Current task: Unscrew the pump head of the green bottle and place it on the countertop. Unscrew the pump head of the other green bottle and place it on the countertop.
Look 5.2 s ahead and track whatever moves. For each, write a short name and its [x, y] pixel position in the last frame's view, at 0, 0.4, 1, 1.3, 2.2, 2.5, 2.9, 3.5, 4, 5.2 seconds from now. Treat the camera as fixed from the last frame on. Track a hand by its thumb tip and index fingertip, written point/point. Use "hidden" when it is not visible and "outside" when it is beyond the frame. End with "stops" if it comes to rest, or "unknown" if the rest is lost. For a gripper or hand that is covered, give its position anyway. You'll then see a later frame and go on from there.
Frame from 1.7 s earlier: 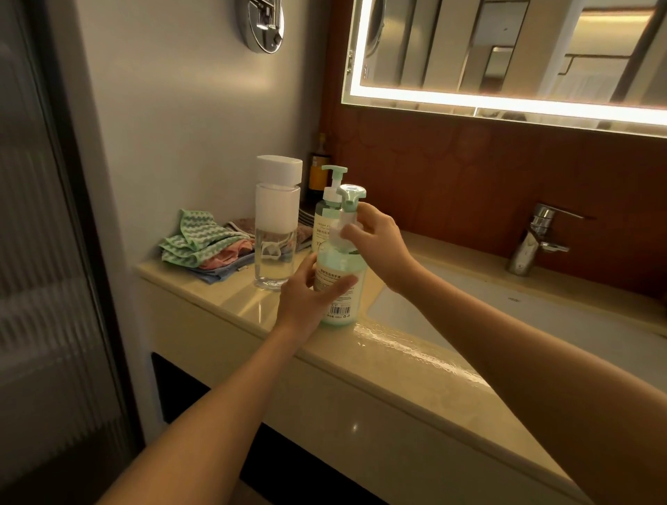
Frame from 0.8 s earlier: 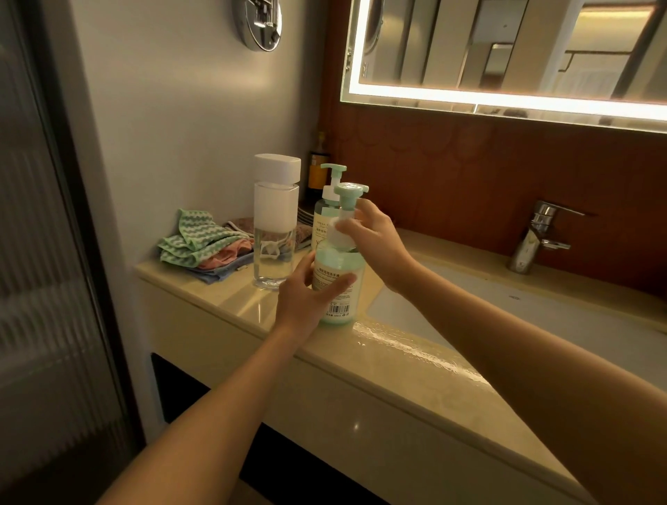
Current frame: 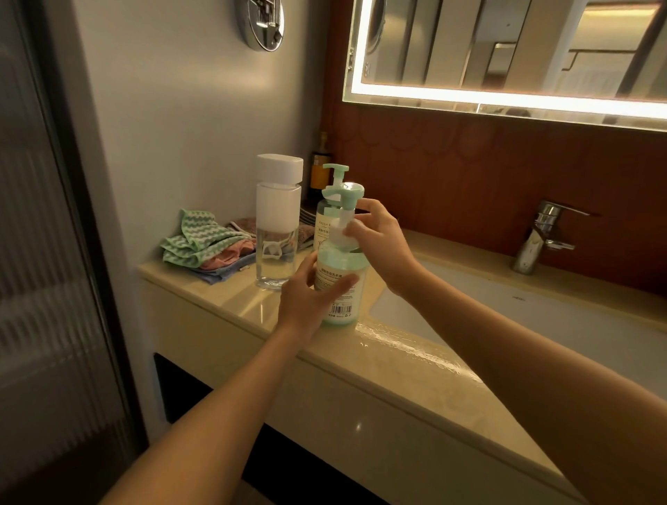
green soap bottle with barcode label: [341, 284] [340, 284] [341, 284] [340, 283] [328, 275] [323, 267] [316, 250] [316, 236] stops
green and white pump head: [347, 208] [349, 208] [350, 207] [350, 207] [470, 147] [407, 238] [375, 252] [367, 246] stops
green soap bottle with cream label: [325, 227] [325, 227] [325, 227] [325, 227] [325, 227] [325, 227] [325, 227] [325, 227] [325, 227] [371, 201]
green and white pump head: [337, 179] [337, 179] [337, 179] [337, 179] [337, 179] [337, 179] [337, 179] [337, 179] [337, 179] [383, 141]
left hand: [354, 274]/[332, 248] [356, 274]/[333, 250] [356, 274]/[334, 251] [354, 276]/[335, 253] [352, 267]/[317, 245] [336, 268]/[297, 263] [326, 280]/[320, 266] [330, 275]/[314, 253] stops
right hand: [339, 222]/[348, 201] [329, 227]/[349, 198] [331, 227]/[346, 198] [333, 230]/[346, 201] [434, 150]/[455, 144] [382, 241]/[388, 247] [361, 250]/[367, 268] [363, 232]/[378, 242] [331, 202]/[348, 187] [367, 166]/[376, 161]

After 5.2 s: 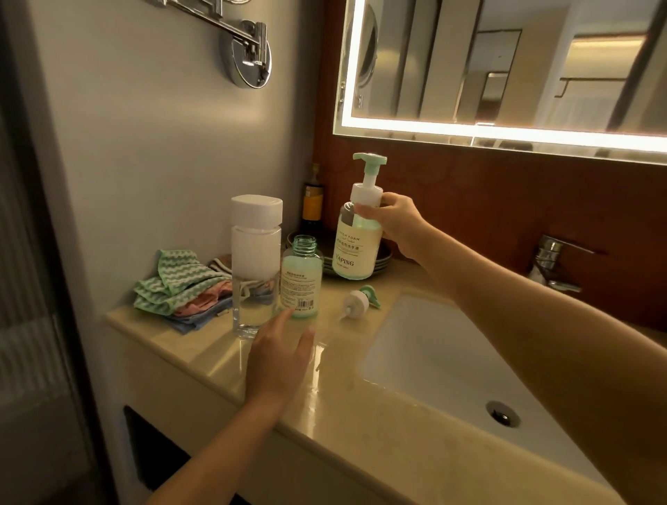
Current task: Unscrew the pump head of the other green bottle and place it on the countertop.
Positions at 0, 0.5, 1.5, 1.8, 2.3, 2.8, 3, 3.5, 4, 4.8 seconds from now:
green soap bottle with cream label: [356, 243] [332, 341] [328, 342] stops
green and white pump head: [369, 179] [341, 262] stops
left hand: [311, 323]/[292, 300] [356, 346]/[310, 292] [349, 346]/[311, 298] stops
right hand: [353, 206]/[363, 199] [327, 300]/[332, 287] [312, 272]/[332, 258] [311, 266]/[334, 254] [317, 261]/[345, 245] [313, 263]/[346, 245] [329, 266]/[344, 245] [328, 265]/[338, 246] [318, 257]/[331, 247] [330, 265]/[334, 250]

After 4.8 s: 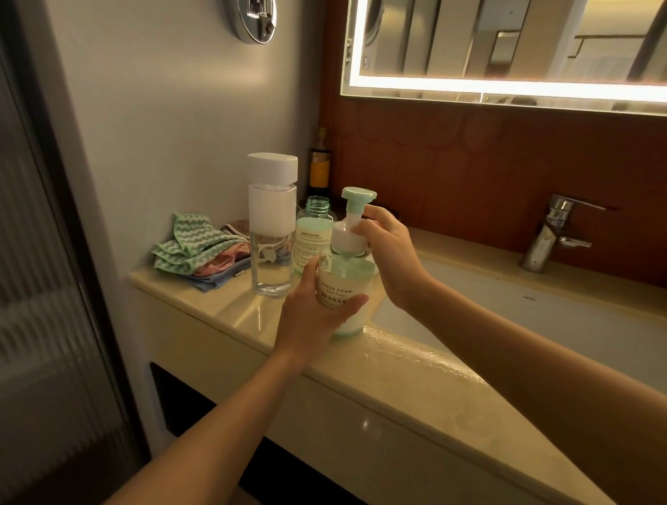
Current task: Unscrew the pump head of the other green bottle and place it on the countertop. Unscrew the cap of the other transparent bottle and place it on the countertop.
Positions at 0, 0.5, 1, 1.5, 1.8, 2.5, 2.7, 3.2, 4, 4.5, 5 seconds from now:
green soap bottle with cream label: [345, 293] [344, 292] [344, 291] [343, 292] [344, 291] [345, 291] [344, 292] [333, 277] [329, 267] [293, 231] [293, 231]
green and white pump head: [353, 217] [352, 215] [350, 216] [351, 216] [352, 216] [353, 216] [353, 216] [458, 177] [363, 249] [360, 251] [355, 253]
left hand: [368, 296]/[329, 253] [367, 295]/[327, 252] [368, 296]/[326, 252] [369, 295]/[327, 253] [369, 296]/[328, 255] [368, 296]/[327, 252] [369, 296]/[327, 252] [358, 282]/[308, 239] [339, 276]/[297, 231] [330, 261]/[282, 236] [296, 256]/[248, 217]
right hand: [348, 219]/[351, 206] [337, 213]/[352, 202] [329, 216]/[350, 205] [328, 221]/[357, 199] [338, 215]/[359, 200] [339, 220]/[363, 197] [331, 235]/[352, 204] [443, 166]/[451, 175] [347, 244]/[365, 257] [365, 241]/[372, 267] [327, 276]/[360, 255]

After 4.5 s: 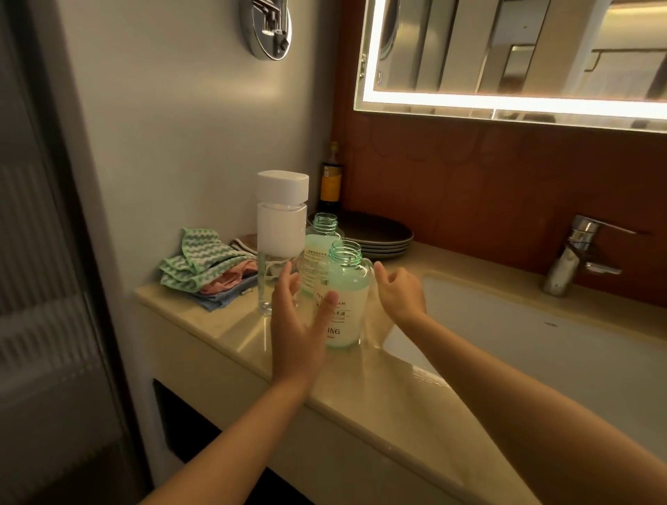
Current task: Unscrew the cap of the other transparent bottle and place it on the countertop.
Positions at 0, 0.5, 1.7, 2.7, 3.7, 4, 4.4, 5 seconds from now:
tall transparent bottle: [280, 255] [281, 256] [283, 292] [333, 298] stops
white bottle cap: [282, 186] [283, 186] [285, 203] [336, 208] stops
left hand: [340, 287]/[290, 257] [304, 277]/[256, 234] [303, 313]/[280, 267] [350, 323]/[323, 277] stops
right hand: [376, 261]/[383, 288] [336, 302]/[371, 278] [348, 225]/[360, 222] [308, 205]/[334, 185] [309, 215]/[321, 189] [292, 203]/[327, 177] [294, 205]/[319, 164] [291, 206]/[326, 164]

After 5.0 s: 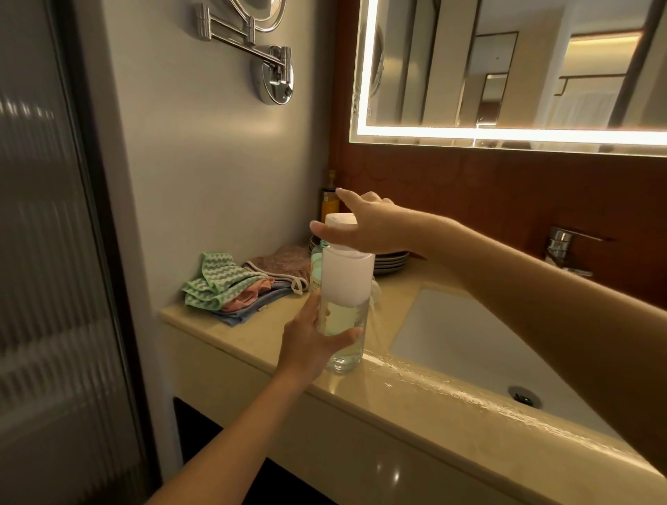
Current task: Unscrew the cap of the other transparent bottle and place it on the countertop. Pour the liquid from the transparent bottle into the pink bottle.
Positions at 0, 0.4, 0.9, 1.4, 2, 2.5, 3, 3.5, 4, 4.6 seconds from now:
white bottle cap: [347, 228] [348, 228] [378, 194] [393, 365] [446, 383] [509, 405] stops
left hand: [363, 327]/[337, 289] [362, 326]/[336, 288] [363, 325]/[335, 289] [362, 316]/[329, 280] [481, 317]/[454, 299] outside outside outside outside outside
right hand: [311, 229]/[335, 193] [327, 248]/[330, 197] [353, 192]/[383, 167] [368, 373]/[393, 327] [494, 326]/[512, 290] outside outside outside outside outside

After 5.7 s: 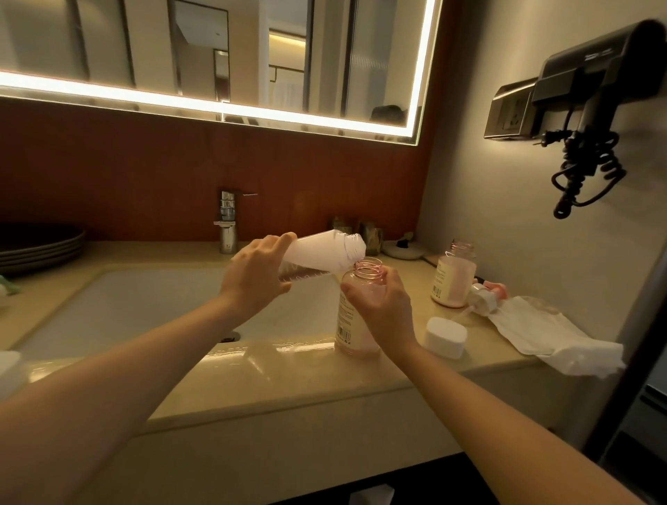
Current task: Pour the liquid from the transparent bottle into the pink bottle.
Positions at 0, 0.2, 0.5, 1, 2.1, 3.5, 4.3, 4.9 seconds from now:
tall transparent bottle with pinkish foam: [302, 258] [304, 253] [302, 249] [300, 245] [301, 243] stops
left hand: [292, 284]/[291, 237] [289, 282]/[291, 235] [284, 278]/[290, 232] [283, 270]/[294, 225] [282, 268]/[295, 222] [279, 267]/[295, 218] stops

